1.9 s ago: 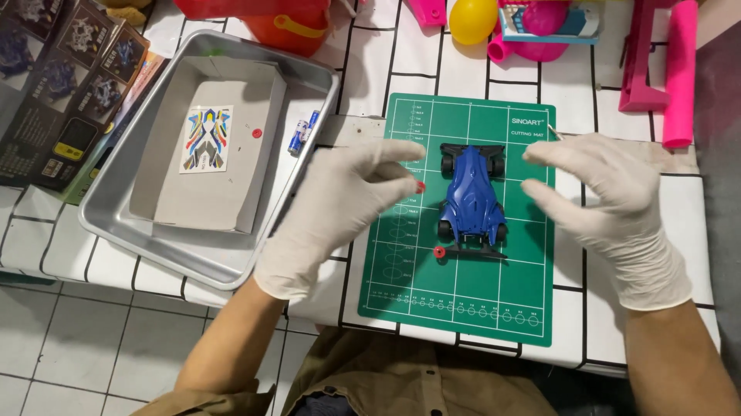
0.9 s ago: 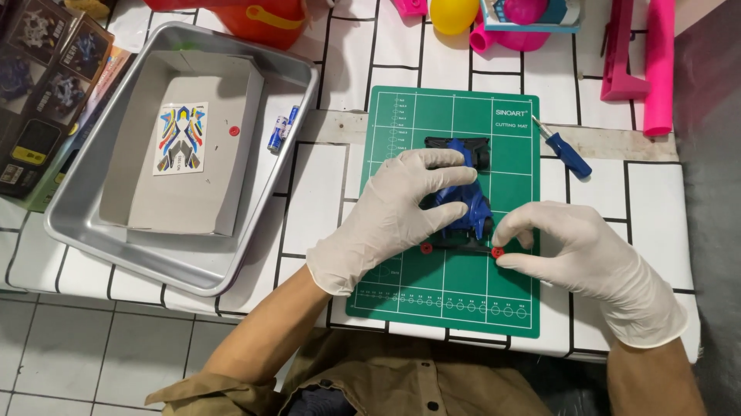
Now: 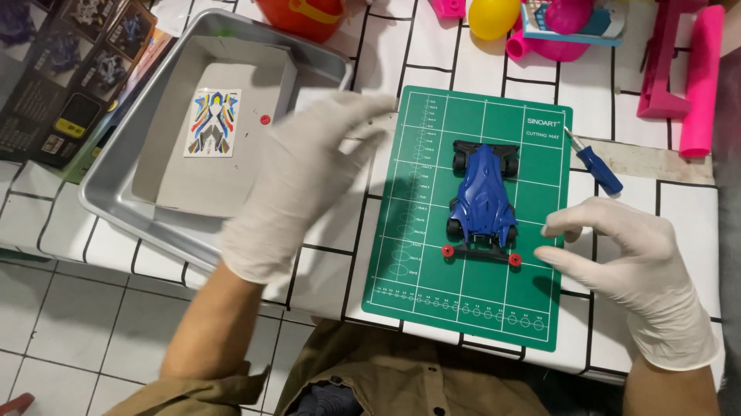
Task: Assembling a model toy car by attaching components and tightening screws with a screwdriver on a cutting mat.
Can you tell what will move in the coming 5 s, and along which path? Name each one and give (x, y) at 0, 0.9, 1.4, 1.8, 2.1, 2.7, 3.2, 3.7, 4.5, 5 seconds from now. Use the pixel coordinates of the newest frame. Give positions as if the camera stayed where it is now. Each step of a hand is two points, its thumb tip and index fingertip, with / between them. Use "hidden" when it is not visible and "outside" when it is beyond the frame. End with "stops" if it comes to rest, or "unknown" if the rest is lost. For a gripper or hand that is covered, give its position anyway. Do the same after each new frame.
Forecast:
red roller: (265, 119) (283, 99) (494, 157) (505, 157) (526, 142) (519, 147) stops
left hand: (386, 140)/(396, 101) (271, 98)/(286, 81) (490, 158)/(498, 121) (493, 161)/(504, 122) (487, 178)/(478, 110) (485, 187)/(480, 119) (438, 139)/(443, 85) (241, 137)/(251, 93) (232, 189)/(257, 189) (249, 147)/(258, 117)
right hand: (539, 249)/(549, 231) (580, 186)/(588, 174) (497, 171)/(519, 129) (501, 155)/(508, 123) (528, 149)/(538, 105) (522, 150)/(522, 111) (537, 143)/(536, 112) (579, 124)/(576, 111) (583, 121)/(578, 110) (578, 125)/(575, 108)

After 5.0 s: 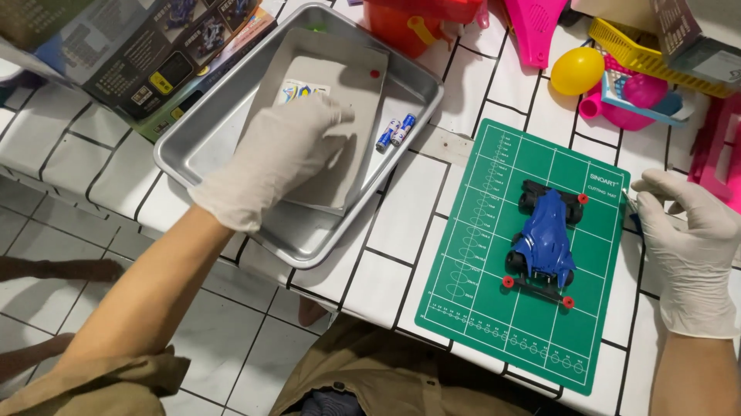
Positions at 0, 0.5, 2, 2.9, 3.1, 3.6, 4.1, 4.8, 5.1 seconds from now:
red roller: (374, 74) hidden (551, 176) (549, 176) (548, 175) (546, 175) (546, 174) (546, 173) (536, 164)
left hand: (346, 143)/(359, 116) (353, 75)/(366, 79) (526, 181)/(555, 158) (521, 181)/(553, 160) (520, 182)/(551, 160) (518, 181)/(550, 159) (534, 169)/(551, 155) (522, 152)/(537, 161) (514, 161)/(539, 143)
right hand: (645, 189)/(648, 174) (654, 185)/(654, 173) (678, 193)/(681, 180) (683, 189)/(682, 181) (684, 190)/(682, 182) (682, 193)/(681, 182) (684, 191)/(682, 181) (685, 192)/(684, 181) (688, 192)/(688, 182)

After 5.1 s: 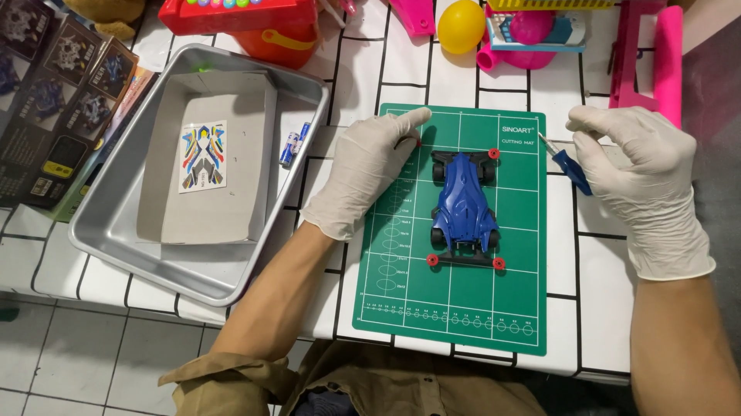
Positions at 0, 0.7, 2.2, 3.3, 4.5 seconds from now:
red roller: (418, 143) (433, 148) stops
left hand: (413, 142)/(428, 118) (429, 148)/(439, 138) (427, 148)/(440, 150) (431, 148)/(438, 153) (375, 120)/(381, 109)
right hand: (583, 126)/(576, 116) (581, 125)/(574, 116) (578, 125)/(573, 120) (463, 200)/(457, 181) (553, 153)/(558, 128)

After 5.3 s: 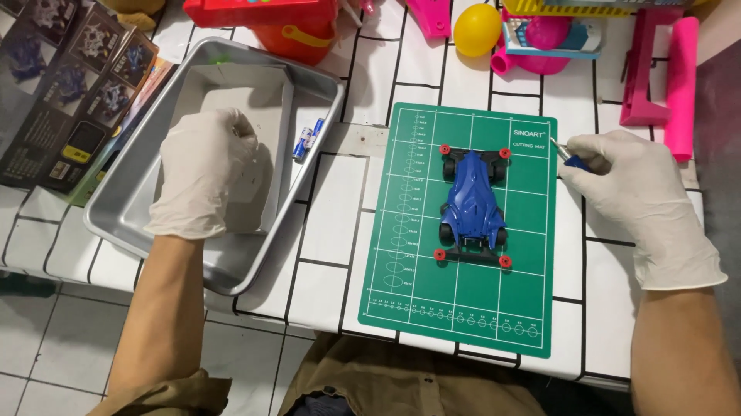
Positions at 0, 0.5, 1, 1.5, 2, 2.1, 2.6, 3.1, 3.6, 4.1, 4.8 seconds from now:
blue-handled screwdriver: (574, 163) (587, 144) (550, 142) (529, 149) (519, 155) (518, 153) (500, 134) (486, 129) (506, 120) (516, 118) (506, 120)
small metal screw: hidden (454, 160) (474, 168) (475, 174) (475, 176) (476, 176) (475, 171) (473, 171) (485, 157) (507, 151) (504, 151)
left hand: (250, 139)/(252, 141) (443, 163)/(451, 155) (472, 179)/(476, 145) (473, 184)/(479, 133) (473, 185)/(481, 139) (474, 182)/(483, 137) (469, 174)/(482, 134) (470, 177)/(481, 135) (474, 181)/(479, 132) (487, 200)/(482, 154) (488, 202)/(474, 140)
right hand: (563, 170)/(567, 154) (585, 150)/(574, 130) (533, 171)/(531, 150) (519, 182)/(515, 162) (516, 183)/(512, 164) (516, 183)/(513, 163) (523, 171)/(547, 140) (524, 168)/(549, 132) (554, 148)/(580, 113) (563, 132)/(574, 95) (553, 131)/(562, 98)

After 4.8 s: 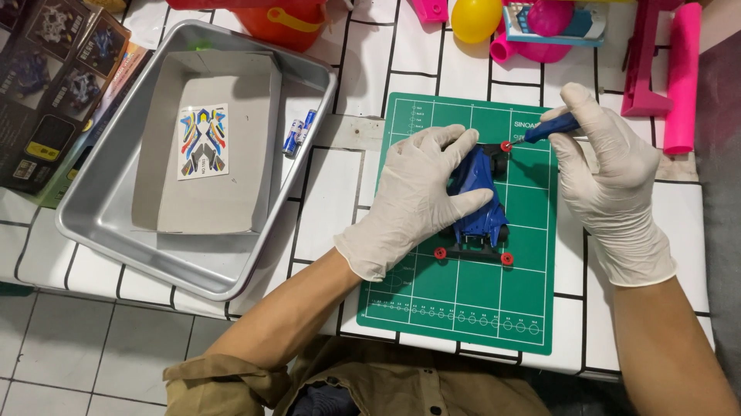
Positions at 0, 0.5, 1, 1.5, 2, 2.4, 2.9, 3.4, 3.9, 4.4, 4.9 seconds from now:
left hand: (488, 197)/(474, 132) (490, 197)/(478, 136) (490, 198)/(475, 137) (489, 197)/(474, 137) (489, 199)/(475, 137) (489, 197)/(474, 135) (488, 197)/(474, 136) (489, 197)/(474, 137) (488, 197)/(474, 136) (469, 181)/(457, 122) (234, 187)/(234, 182)
right hand: (557, 124)/(570, 90) (556, 123)/(548, 92) (543, 111)/(545, 88) (541, 122)/(559, 94) (549, 115)/(552, 101) (538, 133)/(555, 94) (537, 129)/(553, 95) (532, 132)/(550, 100) (530, 134)/(550, 99) (536, 134)/(558, 100) (547, 123)/(573, 94)

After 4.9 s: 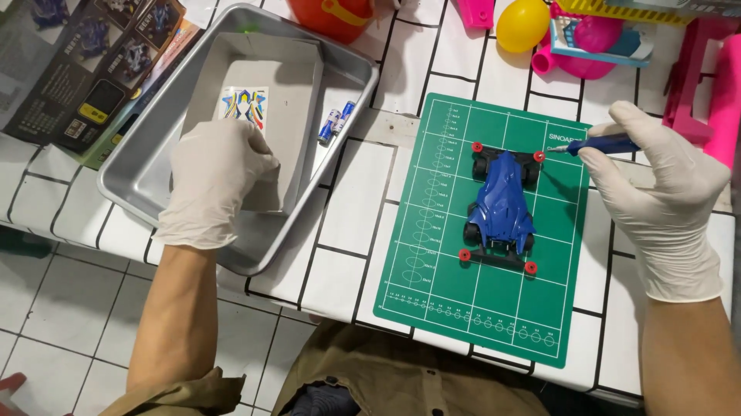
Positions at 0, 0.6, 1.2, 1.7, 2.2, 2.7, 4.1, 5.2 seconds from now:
blue-handled screwdriver: (597, 144) (604, 145) (584, 161) (559, 175) (557, 175) (550, 174) (519, 112) (504, 115)
small metal screw: hidden hidden (487, 172) (487, 177) (487, 177) (489, 171) (486, 141) (476, 143)
left hand: (268, 167)/(267, 162) (314, 145)/(335, 127) (477, 175)/(500, 125) (481, 183)/(495, 130) (481, 182)/(497, 132) (485, 178)/(501, 133) (463, 149)/(477, 123) (470, 155)/(482, 133)
right hand: (586, 136)/(619, 109) (593, 139)/(630, 108) (572, 163)/(609, 127) (547, 181)/(580, 148) (547, 180)/(574, 149) (541, 186)/(589, 132) (520, 115)/(522, 62) (504, 118)/(501, 75)

